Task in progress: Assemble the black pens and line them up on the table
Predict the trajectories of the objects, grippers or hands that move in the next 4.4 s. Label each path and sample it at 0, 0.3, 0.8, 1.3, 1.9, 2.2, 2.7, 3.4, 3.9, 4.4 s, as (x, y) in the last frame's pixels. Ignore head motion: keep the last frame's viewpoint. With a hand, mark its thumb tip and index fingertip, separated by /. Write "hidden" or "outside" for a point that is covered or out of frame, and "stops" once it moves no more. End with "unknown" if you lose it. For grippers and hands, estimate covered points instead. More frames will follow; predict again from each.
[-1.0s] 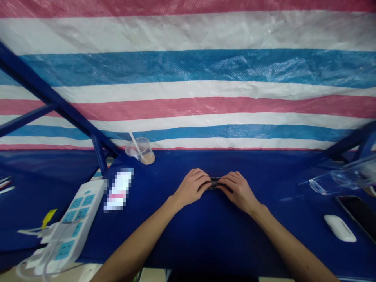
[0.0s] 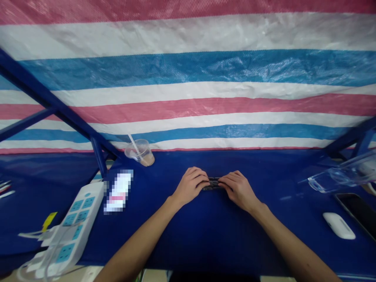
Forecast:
black pen: hidden hidden hidden hidden hidden (214, 179) (221, 174) (218, 176) (215, 171) (215, 174)
left hand: (210, 183)/(210, 182) (209, 181)/(210, 182) (207, 179)/(207, 179) (205, 177)/(208, 180) (206, 179)/(208, 180) (206, 179)/(208, 181) (201, 174)/(203, 175) (204, 177)/(206, 177) (202, 173)/(203, 172) (202, 174)/(202, 175)
right hand: (220, 182)/(218, 183) (221, 182)/(218, 182) (221, 181)/(220, 182) (223, 180)/(221, 180) (222, 180)/(220, 182) (222, 179)/(221, 182) (241, 161)/(226, 168) (240, 169)/(235, 180) (230, 171)/(229, 168) (228, 171)/(226, 173)

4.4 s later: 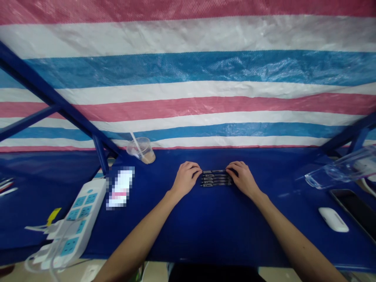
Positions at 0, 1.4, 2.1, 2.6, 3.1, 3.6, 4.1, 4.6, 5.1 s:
left hand: (202, 171)/(202, 172) (206, 175)/(209, 174) (210, 181)/(210, 180) (208, 177)/(204, 182) (209, 177)/(209, 177) (210, 179)/(209, 179) (213, 185)/(213, 177) (212, 183)/(213, 179) (208, 177)/(208, 178)
right hand: (228, 169)/(226, 171) (218, 188)/(218, 188) (218, 183)/(218, 181) (217, 182)/(217, 181) (223, 179)/(214, 176) (221, 179)/(215, 178) (226, 177)/(217, 177) (225, 180)/(214, 175) (221, 181)/(214, 177)

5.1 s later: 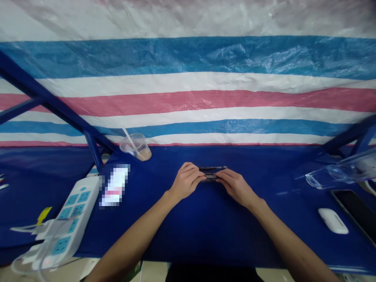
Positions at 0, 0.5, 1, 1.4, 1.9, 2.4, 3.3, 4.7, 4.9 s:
right hand: (218, 180)/(212, 177) (217, 179)/(211, 177) (215, 181)/(210, 180) (222, 174)/(216, 172) (223, 173)/(217, 167) (217, 180)/(213, 179) (218, 177)/(215, 177) stops

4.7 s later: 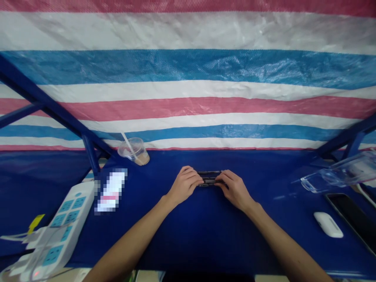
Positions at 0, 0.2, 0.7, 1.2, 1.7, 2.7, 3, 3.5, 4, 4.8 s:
black pen: hidden hidden hidden (210, 175) (214, 175) (212, 170) (210, 167) stops
left hand: (203, 180)/(203, 183) (202, 180)/(202, 183) (204, 181)/(204, 183) (199, 177)/(200, 177) (199, 177)/(200, 178) (200, 173)/(200, 172) (197, 167)/(199, 166) (195, 169)/(198, 167) (203, 180)/(205, 178) (207, 185)/(208, 182)
right hand: (217, 181)/(215, 181) (217, 182)/(214, 182) (216, 182)/(214, 182) (221, 176)/(220, 175) (237, 163)/(220, 174) (232, 164)/(221, 166) (223, 165)/(222, 167) (221, 164)/(220, 165) (213, 185)/(213, 185) (214, 183)/(213, 184)

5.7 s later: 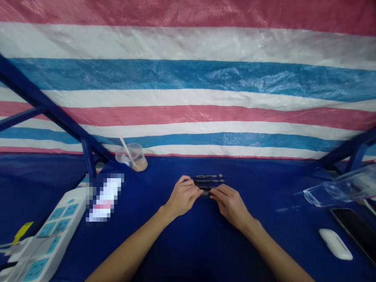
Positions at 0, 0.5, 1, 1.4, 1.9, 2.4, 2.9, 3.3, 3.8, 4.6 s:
left hand: (201, 190)/(199, 196) (201, 190)/(200, 190) (202, 193)/(203, 187) (202, 194)/(204, 186) (200, 191)/(202, 190) (200, 190)/(200, 192) (195, 183)/(195, 183) (199, 187)/(200, 186) (202, 192)/(205, 191) (204, 194)/(203, 190)
right hand: (213, 194)/(208, 195) (214, 192)/(208, 191) (213, 192)/(207, 191) (213, 192)/(207, 192) (212, 192)/(206, 192) (211, 193)/(205, 192) (222, 185)/(215, 183) (217, 188)/(211, 183) (212, 194)/(208, 193) (214, 192)/(210, 192)

